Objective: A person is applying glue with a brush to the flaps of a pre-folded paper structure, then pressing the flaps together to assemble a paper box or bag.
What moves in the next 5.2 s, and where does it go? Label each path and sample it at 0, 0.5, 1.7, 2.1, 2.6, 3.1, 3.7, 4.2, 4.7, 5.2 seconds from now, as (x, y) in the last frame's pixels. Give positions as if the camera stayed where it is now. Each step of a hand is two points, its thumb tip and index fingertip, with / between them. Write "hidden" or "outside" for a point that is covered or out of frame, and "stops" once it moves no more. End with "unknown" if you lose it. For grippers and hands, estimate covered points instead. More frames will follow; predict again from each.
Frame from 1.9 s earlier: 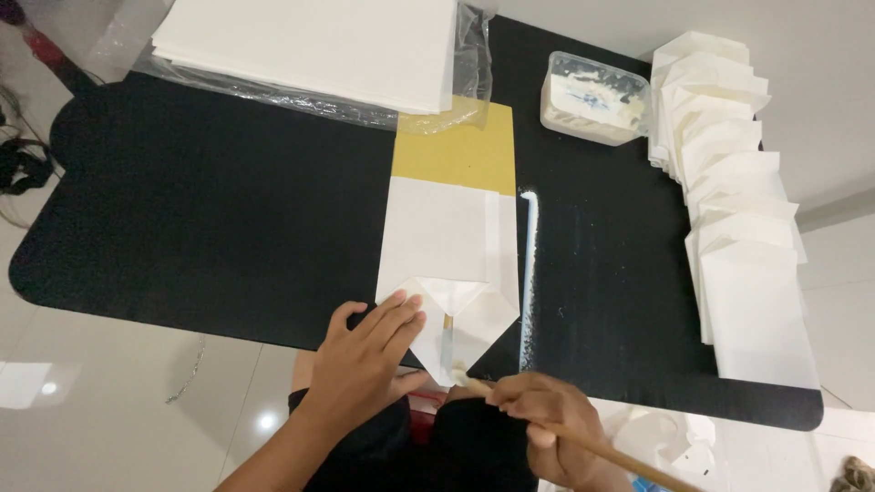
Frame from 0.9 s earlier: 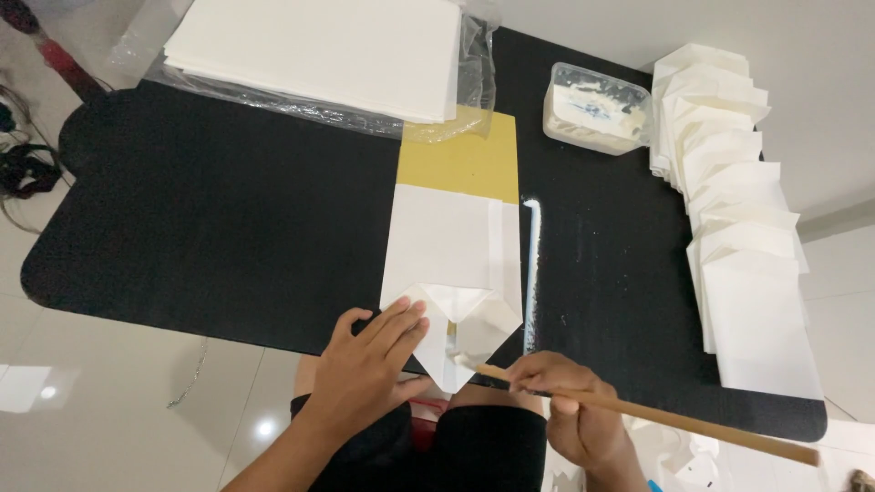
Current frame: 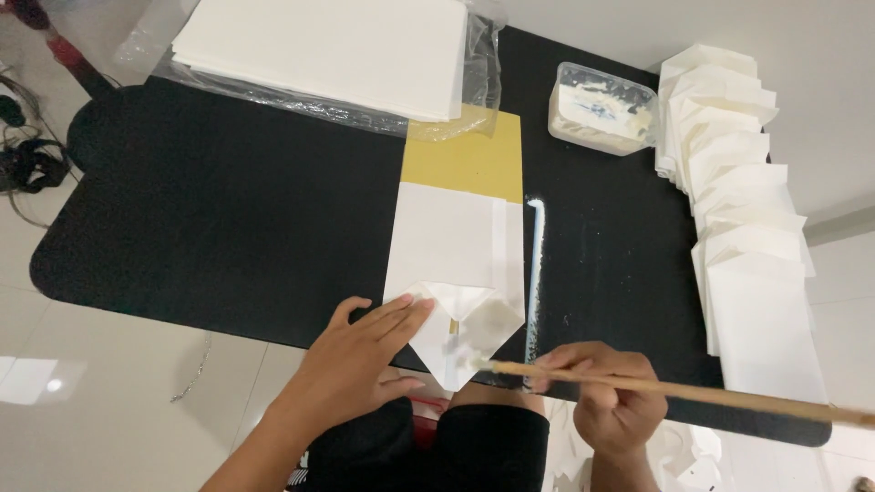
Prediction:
wooden glue brush: (670, 390) (633, 389) (625, 372) (614, 361) (615, 361) (621, 358) (629, 363) (645, 371) (654, 366) (660, 363)
left hand: (426, 384)/(430, 303) (423, 383)/(427, 303) (442, 378)/(426, 300) (449, 386)/(426, 300) (446, 386)/(428, 300) stops
right hand: (592, 387)/(571, 366) (554, 394)/(541, 379) (548, 375)/(519, 366) (548, 384)/(530, 378) (542, 372)/(522, 363) (553, 363)/(514, 364) (555, 368)/(525, 357) (573, 373)/(547, 362) (582, 374)/(560, 365) (588, 373)/(568, 368)

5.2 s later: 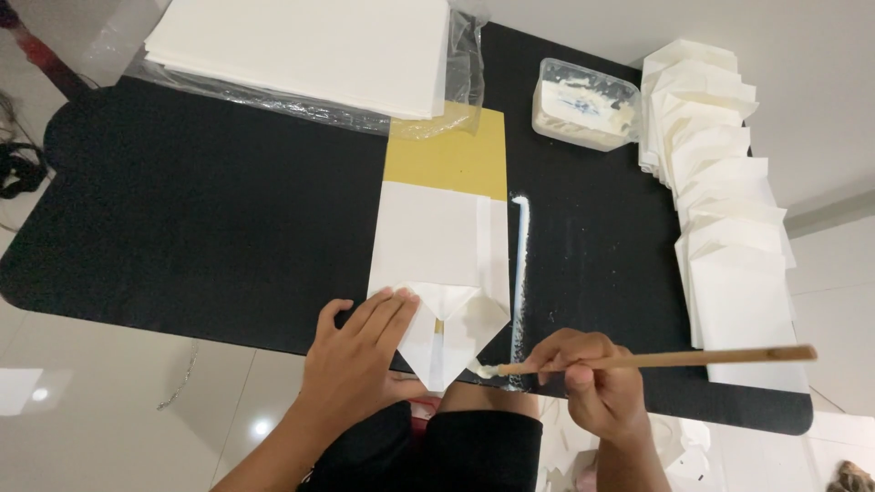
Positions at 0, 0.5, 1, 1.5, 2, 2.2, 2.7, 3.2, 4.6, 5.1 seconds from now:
wooden glue brush: (643, 359) (575, 332) (623, 334) (668, 356) (586, 340) (622, 342) (593, 346) (626, 354) (604, 349) (637, 346)
right hand: (572, 370)/(552, 366) (525, 337)/(506, 338) (569, 337)/(552, 343) (612, 350)/(593, 354) (538, 342)/(521, 347) (569, 345)/(553, 353) (546, 349)/(528, 353) (579, 355)/(561, 359) (560, 357)/(542, 364) (588, 352)/(569, 356)

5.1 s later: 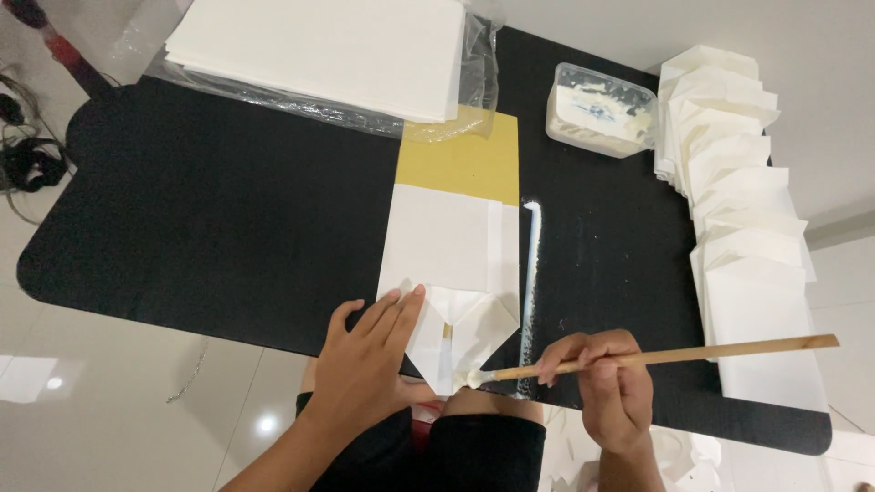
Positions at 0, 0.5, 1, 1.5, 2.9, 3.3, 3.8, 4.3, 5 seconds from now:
wooden glue brush: (649, 357) (710, 309) (783, 150) (695, 146) (683, 154) stops
white paper bag: (448, 283) (450, 274) (450, 272) (451, 275) (433, 297) (423, 310) (411, 326) (419, 313) (386, 342)
yellow cardboard template: (458, 169) (458, 169) (458, 169) (458, 169) (458, 169) (448, 193) (437, 206) (459, 190) (422, 279)
left hand: (446, 389)/(418, 295) (451, 366)/(431, 278) (454, 338)/(443, 264) (449, 326)/(451, 305) (418, 374)/(438, 324) (393, 384)/(419, 355) (388, 416)/(407, 370) (397, 411)/(412, 365) unknown
right hand: (599, 361)/(579, 364) (664, 305)/(652, 295) (733, 131)/(728, 127) (661, 133)/(659, 129) (465, 386)/(460, 344) (458, 387)/(459, 338) (473, 182)/(492, 156) (508, 141)/(529, 151) (435, 272)/(455, 194)

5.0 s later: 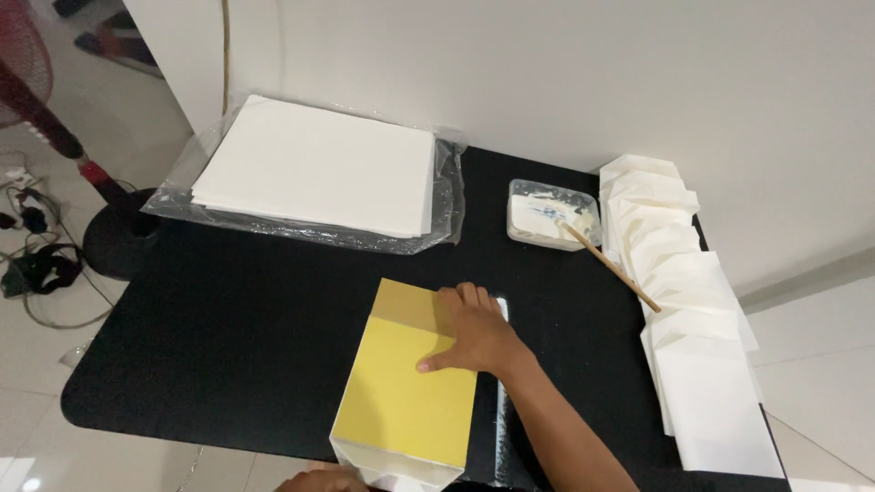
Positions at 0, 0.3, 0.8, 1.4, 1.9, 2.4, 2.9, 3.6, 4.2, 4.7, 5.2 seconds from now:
white paper bag: (382, 437) (366, 453) (373, 392) (400, 366) (250, 353) (424, 420) (639, 424) (649, 372) (691, 407) stops
yellow cardboard template: (410, 376) (412, 376) (467, 372) (526, 367) (451, 365) (417, 321) (417, 321) (417, 321) (417, 321) (418, 345) (411, 361)
right hand: (421, 370)/(435, 296) (445, 358)/(474, 315) (536, 357)/(548, 362) (591, 357)/(605, 366) (498, 322)/(522, 310) (503, 315)/(465, 325) (715, 422)/(698, 403) (706, 369)/(737, 371) (724, 399)/(762, 399) (481, 408)/(489, 376) (488, 383)/(501, 348)

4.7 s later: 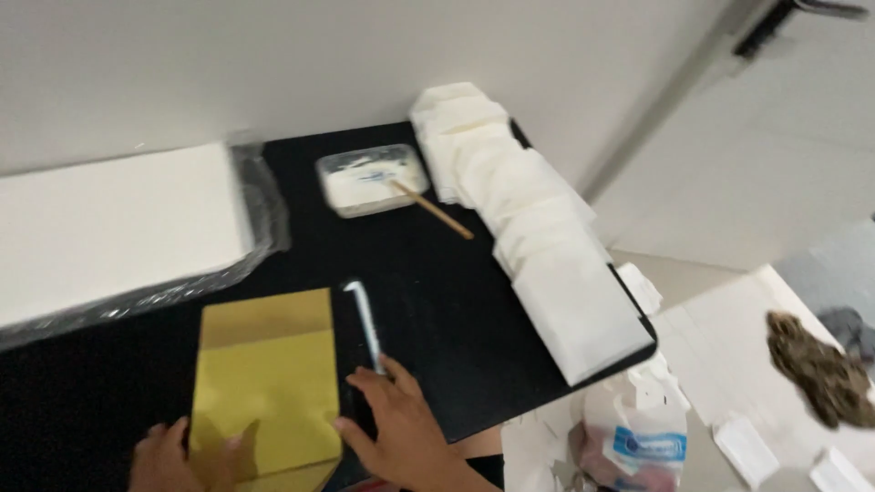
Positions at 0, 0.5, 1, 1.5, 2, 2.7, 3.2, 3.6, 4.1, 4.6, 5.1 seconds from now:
yellow cardboard template: (267, 390) (233, 423) (238, 383) (240, 367) (234, 350) (217, 342) stops
white paper sheet: (116, 232) (116, 232) (116, 232) (116, 232) (116, 232) (116, 232) (116, 232) (113, 242) (101, 237) (105, 240) (100, 217)
left hand: (233, 427)/(188, 419) (181, 450)/(140, 412) (275, 403)/(204, 371) (277, 384)/(214, 350) (272, 366)/(216, 330) (131, 304)/(120, 276) (134, 298)/(138, 291) (122, 295)/(140, 289) (97, 270)/(95, 280) (137, 288)/(103, 305) outside
right hand: (340, 418)/(348, 378) (330, 394)/(341, 348) (272, 443)/(283, 371) (272, 441)/(289, 363) (270, 418)/(291, 346) (303, 314)/(299, 275) (285, 324)/(268, 281) (306, 317)/(294, 285) (302, 344)/(287, 315) (295, 354)/(278, 324) (298, 352)/(282, 316)

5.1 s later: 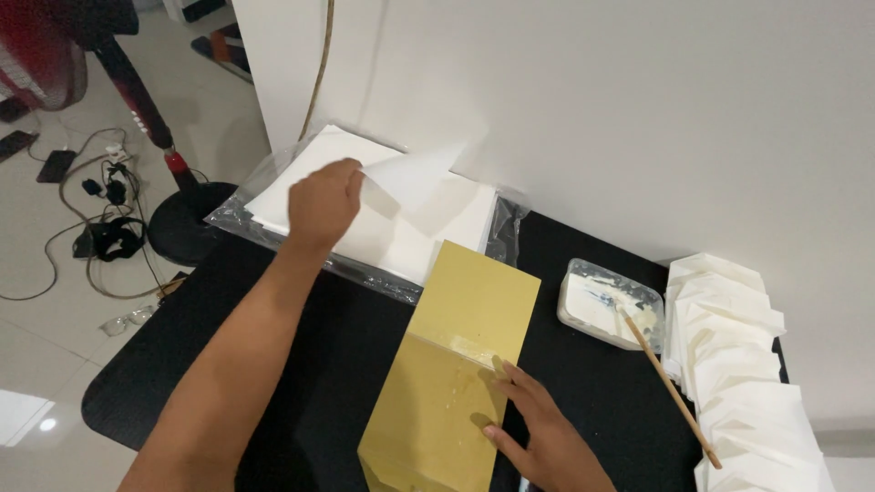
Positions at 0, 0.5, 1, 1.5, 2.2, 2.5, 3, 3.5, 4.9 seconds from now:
yellow cardboard template: (450, 366) (447, 381) (447, 377) (450, 390) (449, 381) (451, 382) (450, 381) (446, 373) (447, 383)
white paper sheet: (396, 180) (245, 306) (212, 360) (236, 396) (325, 442) (349, 444) (356, 444) stops
left hand: (356, 173)/(356, 178) (244, 397)/(264, 369) (211, 446)/(212, 409) (246, 478)/(255, 439) outside/(342, 430) outside/(357, 431) outside/(351, 421) outside/(344, 410) outside/(347, 408)
right hand: (490, 428)/(492, 381) (501, 452)/(499, 398) outside/(461, 458) (498, 483)/(498, 468) outside outside/(464, 491) outside/(463, 489) outside outside

